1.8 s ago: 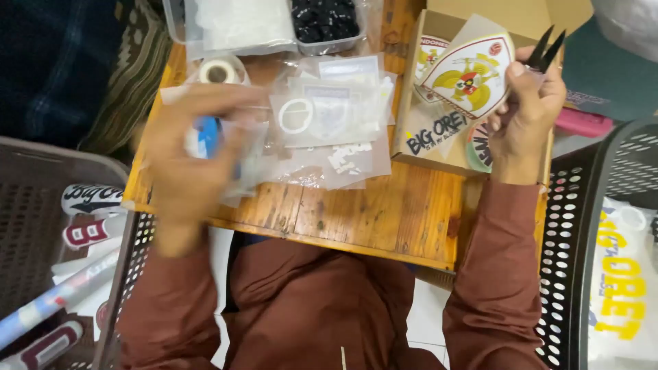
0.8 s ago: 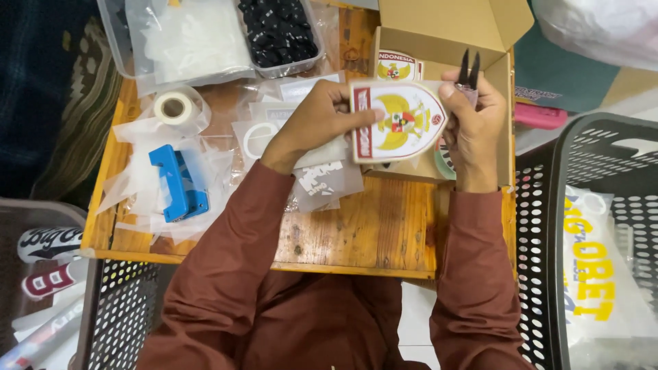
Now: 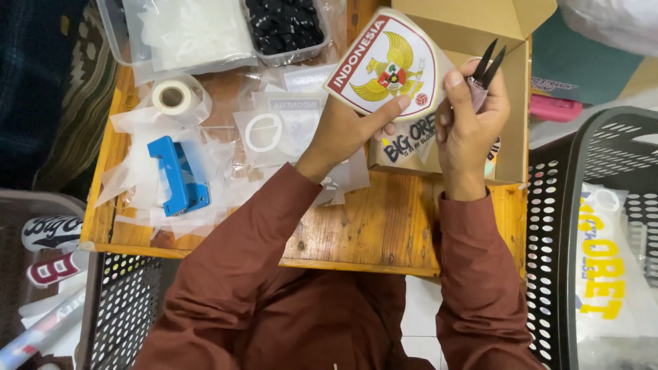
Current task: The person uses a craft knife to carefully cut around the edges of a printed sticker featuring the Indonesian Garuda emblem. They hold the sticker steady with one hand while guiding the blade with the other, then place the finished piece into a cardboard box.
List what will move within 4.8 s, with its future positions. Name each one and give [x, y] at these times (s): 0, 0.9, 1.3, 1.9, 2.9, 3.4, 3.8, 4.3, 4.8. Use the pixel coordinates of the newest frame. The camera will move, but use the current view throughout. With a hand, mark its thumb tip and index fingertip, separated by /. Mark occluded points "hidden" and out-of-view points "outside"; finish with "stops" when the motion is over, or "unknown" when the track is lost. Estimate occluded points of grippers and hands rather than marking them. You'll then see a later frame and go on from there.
large Indonesia Garuda shield sticker: [389, 71] [350, 48] [352, 54] [366, 61] [364, 67] stops
black-bladed thread snips: [479, 81] [430, 91] [419, 98] stops
left hand: [408, 102]/[401, 90] [381, 77]/[377, 81] [384, 79]/[384, 79] [393, 87]/[389, 54] [392, 90]/[388, 70] [390, 91]/[387, 84] [391, 93]/[386, 73] stops
right hand: [451, 74]/[461, 79] [447, 84]/[410, 80] [433, 89]/[406, 89] [435, 89]/[407, 84] [436, 88]/[410, 93] stops

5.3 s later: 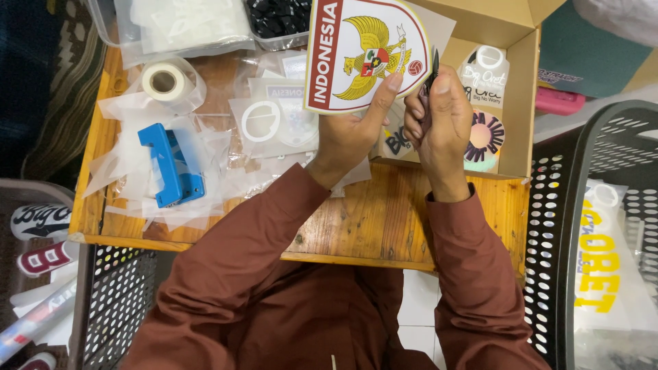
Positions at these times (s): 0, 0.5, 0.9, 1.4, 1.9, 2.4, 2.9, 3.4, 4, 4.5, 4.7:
large Indonesia Garuda shield sticker: [369, 56] [370, 52] [370, 52] [370, 52] [375, 55] [379, 55] [380, 54] [361, 44] [388, 58] stops
black-bladed thread snips: [428, 86] [429, 86] [428, 86] [430, 85] [435, 84] [437, 85] [437, 85] [432, 95] [445, 83] stops
left hand: [397, 83]/[394, 62] [398, 82]/[394, 61] [398, 83]/[396, 65] [399, 82]/[395, 59] [404, 85]/[402, 59] [404, 85]/[405, 76] [403, 83]/[406, 76] [388, 70]/[388, 71] [409, 90]/[407, 55] stops
right hand: [441, 78]/[415, 81] [441, 78]/[414, 74] [440, 78]/[414, 81] [442, 79]/[418, 84] [444, 78]/[423, 84] [446, 78]/[425, 87] [448, 76]/[431, 89] [444, 78]/[412, 89] [454, 76]/[438, 91] [453, 75]/[447, 96] [453, 76]/[448, 99]

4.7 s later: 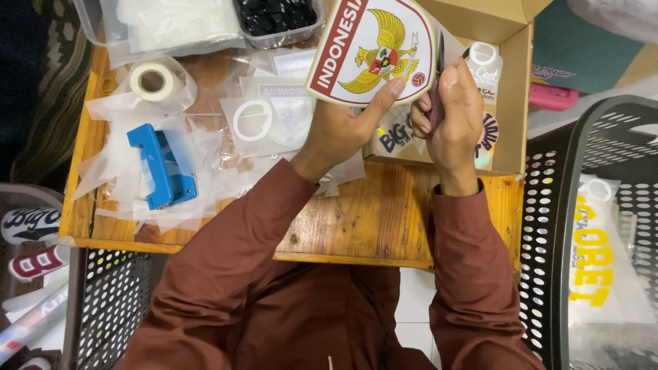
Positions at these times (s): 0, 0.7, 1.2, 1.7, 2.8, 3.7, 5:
right hand: [445, 72]/[441, 95] [445, 71]/[440, 95] [446, 71]/[441, 94] [446, 71]/[443, 93] [451, 73]/[431, 42] [449, 73]/[429, 66] [452, 73]/[431, 42]

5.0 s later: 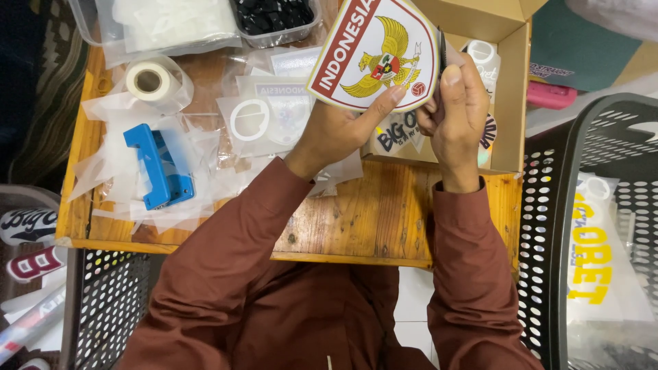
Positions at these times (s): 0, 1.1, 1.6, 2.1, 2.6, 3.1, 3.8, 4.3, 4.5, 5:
large Indonesia Garuda shield sticker: [379, 61] [362, 44] [360, 44] [382, 60] [377, 57] [377, 57] [377, 58] [376, 58] [376, 58] [380, 63]
black-bladed thread snips: [440, 73] [433, 81] [430, 82] [443, 75] stops
left hand: [401, 95]/[404, 60] [382, 74]/[382, 38] [382, 72]/[379, 32] [400, 92]/[404, 51] [397, 90]/[401, 53] [396, 90]/[400, 52] [398, 90]/[400, 52] [397, 90]/[400, 53] [398, 90]/[400, 50] [399, 96]/[403, 56]
right hand: [449, 71]/[428, 41] [445, 75]/[441, 37] [442, 73]/[421, 71] [448, 70]/[424, 84] [446, 71]/[423, 79] [446, 72]/[419, 75] [444, 70]/[423, 78] [444, 72]/[424, 77] [443, 70]/[424, 72] [447, 70]/[431, 84]

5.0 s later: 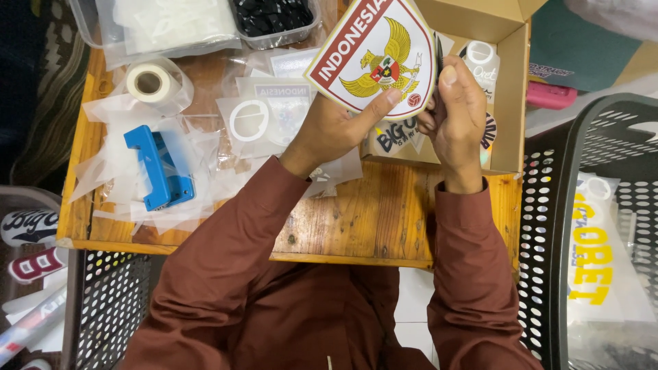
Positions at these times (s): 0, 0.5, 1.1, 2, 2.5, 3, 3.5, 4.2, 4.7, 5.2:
large Indonesia Garuda shield sticker: [378, 64] [378, 63] [381, 67] [381, 68] [382, 67] [385, 69] [517, 14] [538, 8] [528, 5] outside
black-bladed thread snips: [438, 75] [438, 73] [440, 74] [440, 75] [453, 69] [465, 60] [552, 61] [566, 66] [561, 65] [531, 44]
left hand: [397, 96]/[401, 57] [398, 97]/[401, 58] [400, 100]/[404, 60] [398, 103]/[402, 66] [397, 104]/[401, 65] [399, 107]/[401, 67] [322, 31]/[330, 10] [395, 45]/[392, 44] [397, 24]/[383, 38] [125, 90]/[122, 101]
right hand: [445, 70]/[429, 85] [445, 70]/[427, 83] [448, 71]/[422, 71] [448, 71]/[423, 72] [468, 64]/[435, 62] [467, 60]/[442, 56] [539, 45]/[540, 50] [557, 46]/[553, 55] [551, 46]/[552, 50] [519, 25]/[506, 43]

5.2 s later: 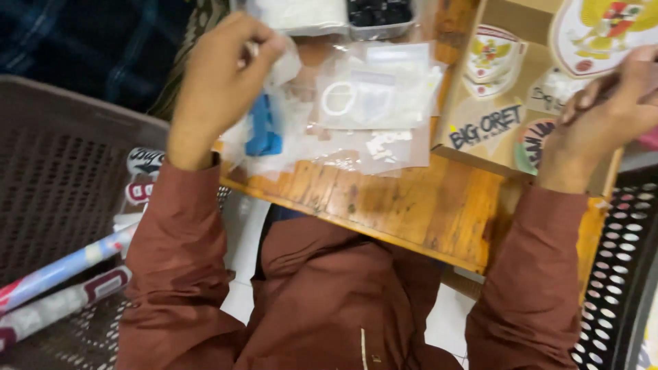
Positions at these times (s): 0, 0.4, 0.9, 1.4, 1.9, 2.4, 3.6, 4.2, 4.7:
large Indonesia Garuda shield sticker: [615, 14] [563, 12] [628, 36] [571, 31] [518, 33] [525, 45] [524, 59] stops
black-bladed thread snips: [650, 74] [657, 81] outside [614, 83] [555, 83] [552, 88] [564, 86] stops
translucent film offcut: [284, 62] [222, 121] hidden hidden hidden hidden hidden hidden hidden
left hand: [282, 42]/[275, 51] [231, 109]/[230, 122] [239, 74]/[241, 77] [527, 56]/outside [516, 33]/[519, 4] [520, 48]/[525, 19] [520, 62]/[523, 30] stops
right hand: [641, 53]/[622, 70] [596, 74]/[574, 94] [652, 70]/[657, 80] [592, 67]/[592, 78] [578, 77]/[541, 78] [566, 82]/[539, 69] [573, 80]/[544, 74] [570, 81]/[545, 76] [571, 81]/[546, 81]

